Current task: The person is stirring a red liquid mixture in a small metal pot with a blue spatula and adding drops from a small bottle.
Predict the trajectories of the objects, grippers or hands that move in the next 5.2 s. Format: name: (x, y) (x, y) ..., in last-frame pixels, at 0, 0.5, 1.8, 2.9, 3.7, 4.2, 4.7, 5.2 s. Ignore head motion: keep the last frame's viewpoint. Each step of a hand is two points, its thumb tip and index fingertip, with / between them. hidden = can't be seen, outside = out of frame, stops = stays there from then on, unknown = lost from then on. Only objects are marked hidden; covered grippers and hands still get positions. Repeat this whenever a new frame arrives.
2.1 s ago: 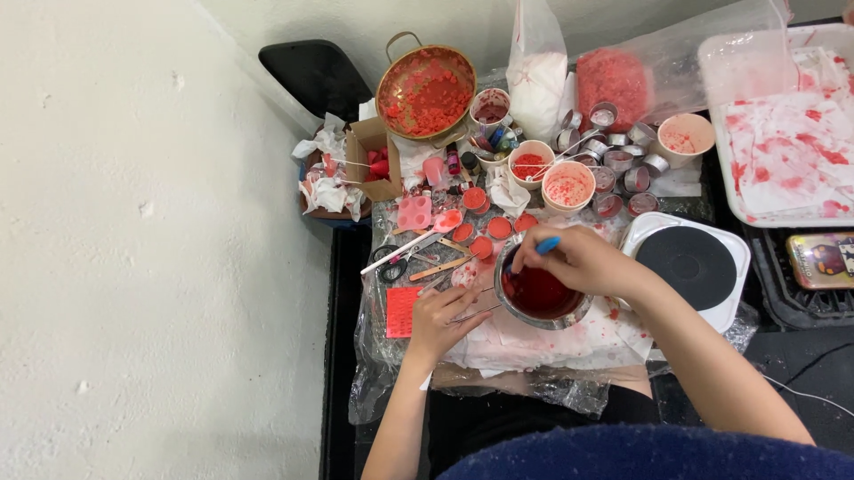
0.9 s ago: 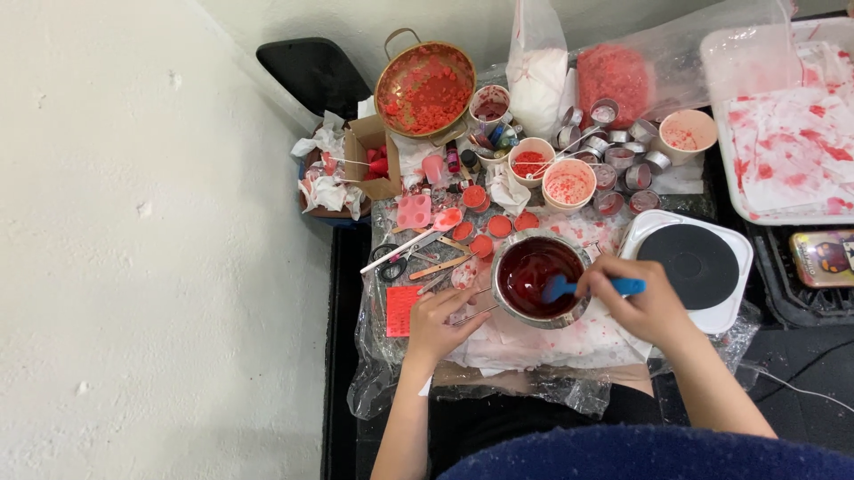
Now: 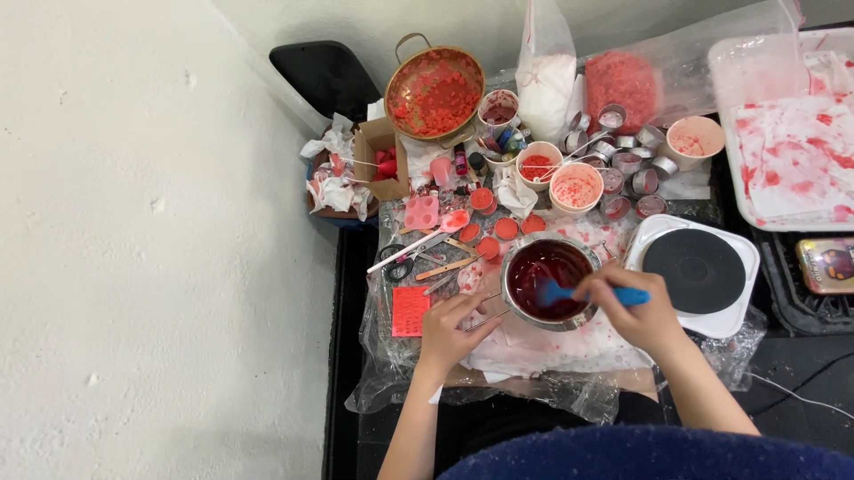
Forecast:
small metal pot: (550, 281) (550, 281) (551, 276) (548, 264) (543, 264) (539, 236) (556, 232) (575, 228)
blue spatula: (592, 295) (600, 298) (601, 292) (607, 281) (599, 275) (598, 258) (616, 249) (638, 220)
left hand: (499, 320)/(488, 296) (500, 321)/(488, 297) (505, 322)/(494, 293) (513, 317)/(498, 307) (514, 326)/(501, 330) (526, 311)/(513, 315) (550, 327)/(533, 278) (486, 305)/(484, 293)
right hand: (591, 284)/(583, 291) (605, 279)/(596, 294) (612, 290)/(619, 286) (607, 288)/(618, 284) (602, 275)/(629, 249) (551, 306)/(568, 280) (531, 292)/(514, 296) (578, 288)/(566, 302)

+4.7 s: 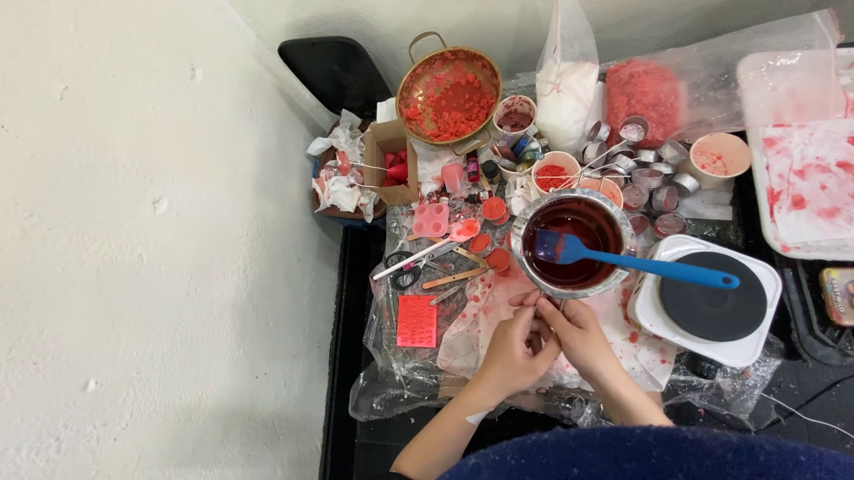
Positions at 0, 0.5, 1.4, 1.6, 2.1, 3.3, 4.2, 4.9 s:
small metal pot: (572, 244) (592, 240) (627, 255) (624, 254) (648, 245) (602, 241) (595, 241) (593, 242)
blue spatula: (632, 263) (656, 234) (694, 247) (689, 247) (715, 241) (666, 230) (658, 229) (655, 230)
pink silicone mold with round cavities: (431, 220) (431, 220) (412, 231) (425, 263) (532, 318) (481, 311) stops
red rectangular silicone mold: (416, 321) (416, 321) (416, 321) (416, 321) (416, 321) (423, 313) (401, 300) (379, 286)
left hand: (560, 340)/(544, 289) (494, 312)/(492, 300) (395, 240)/(392, 236) (408, 273)/(401, 267) (535, 338)/(527, 338) (442, 334)/(421, 291) (411, 318)/(407, 285) (367, 290)/(363, 268)
right hand: (541, 302)/(523, 305) (590, 300)/(577, 314) (636, 310)/(616, 333) (634, 308)/(614, 329) (655, 302)/(633, 323) (612, 298)/(599, 317) (605, 301)/(593, 321) (602, 300)/(590, 319)

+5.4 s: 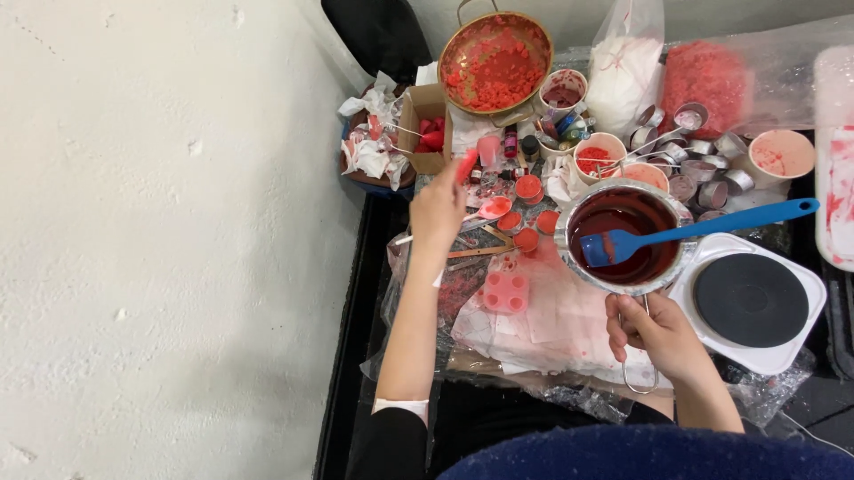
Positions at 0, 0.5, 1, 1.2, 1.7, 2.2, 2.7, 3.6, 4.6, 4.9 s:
small metal pot: (624, 237) (605, 231) (608, 231) (608, 232) (611, 231) (592, 232) (550, 234) (509, 239) (486, 223) (483, 227)
blue spatula: (694, 229) (671, 221) (674, 222) (674, 223) (676, 223) (653, 222) (605, 214) (554, 224) (537, 213) (533, 223)
pink silicone mold with round cavities: (504, 292) (504, 292) (504, 292) (504, 292) (504, 292) (480, 287) (431, 287) (437, 283) (425, 283) (425, 283)
left hand: (463, 192)/(459, 161) (448, 288)/(444, 273) (448, 291)/(445, 287) (459, 275)/(453, 252) (459, 250)/(455, 248) (485, 314)/(484, 260) (446, 314)/(430, 257) (444, 303)/(424, 261) (515, 316)/(509, 280) (494, 298)/(496, 295)
right hand: (623, 299)/(609, 317) (609, 291)/(596, 309) (610, 292)/(597, 311) (610, 292)/(596, 310) (613, 293)/(599, 311) (594, 294)/(588, 310) (560, 290)/(557, 309) (516, 290)/(515, 308) (493, 276)/(487, 294) (478, 285)/(463, 294)

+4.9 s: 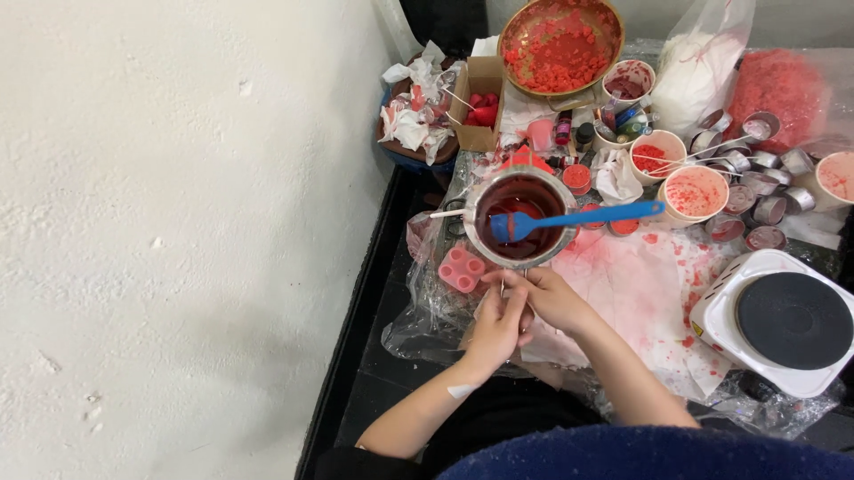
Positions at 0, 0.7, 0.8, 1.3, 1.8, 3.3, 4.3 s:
small metal pot: (520, 217) (512, 212) (509, 212) (444, 233) (419, 241) (400, 244) (405, 244)
blue spatula: (574, 219) (573, 214) (569, 204) (500, 233) (484, 230) (498, 239) (494, 238)
left hand: (523, 290)/(524, 288) (512, 287)/(506, 285) (507, 287)/(500, 287) (436, 309)/(428, 308) (415, 315)/(409, 316) (397, 315)/(391, 315) (399, 316)/(392, 315)
right hand: (508, 275)/(490, 282) (594, 208)/(589, 206) (586, 199)/(580, 197) (507, 233)/(508, 230) (489, 228)/(484, 226) (533, 233)/(523, 233) (523, 233)/(510, 233)

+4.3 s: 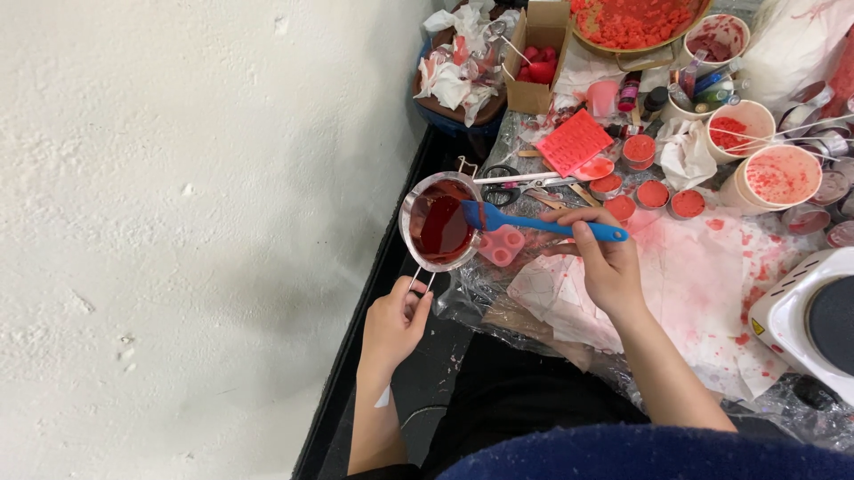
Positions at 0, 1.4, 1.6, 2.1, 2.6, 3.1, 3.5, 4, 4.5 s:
small metal pot: (443, 221) (441, 222) (441, 222) (444, 222) (443, 222) (440, 222) (447, 213) (458, 208) (459, 208)
blue spatula: (543, 225) (541, 226) (541, 226) (541, 225) (542, 224) (541, 224) (551, 217) (563, 216) (561, 215)
left hand: (430, 296)/(423, 293) (428, 295)/(420, 294) (427, 296)/(420, 293) (429, 296)/(421, 293) (427, 295)/(419, 292) (426, 295)/(420, 293) (429, 291)/(423, 287) (440, 283)/(433, 280) (439, 283)/(432, 279)
right hand: (578, 222)/(562, 222) (574, 223)/(561, 222) (574, 223)/(561, 223) (575, 223)/(560, 222) (575, 222)/(561, 222) (573, 221)/(559, 221) (588, 214)/(573, 213) (598, 215)/(584, 213) (598, 214)/(584, 212)

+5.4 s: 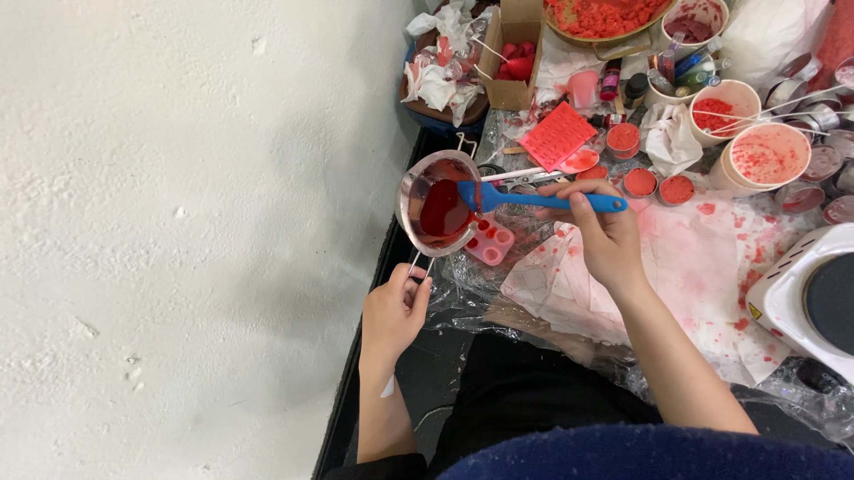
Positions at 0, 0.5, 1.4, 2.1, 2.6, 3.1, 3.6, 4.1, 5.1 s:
small metal pot: (442, 203) (442, 202) (451, 210) (457, 210) stops
blue spatula: (540, 201) (538, 201) (551, 209) stops
right hand: (576, 195)/(562, 195) (572, 195)/(558, 196) (586, 204)/(574, 205) stops

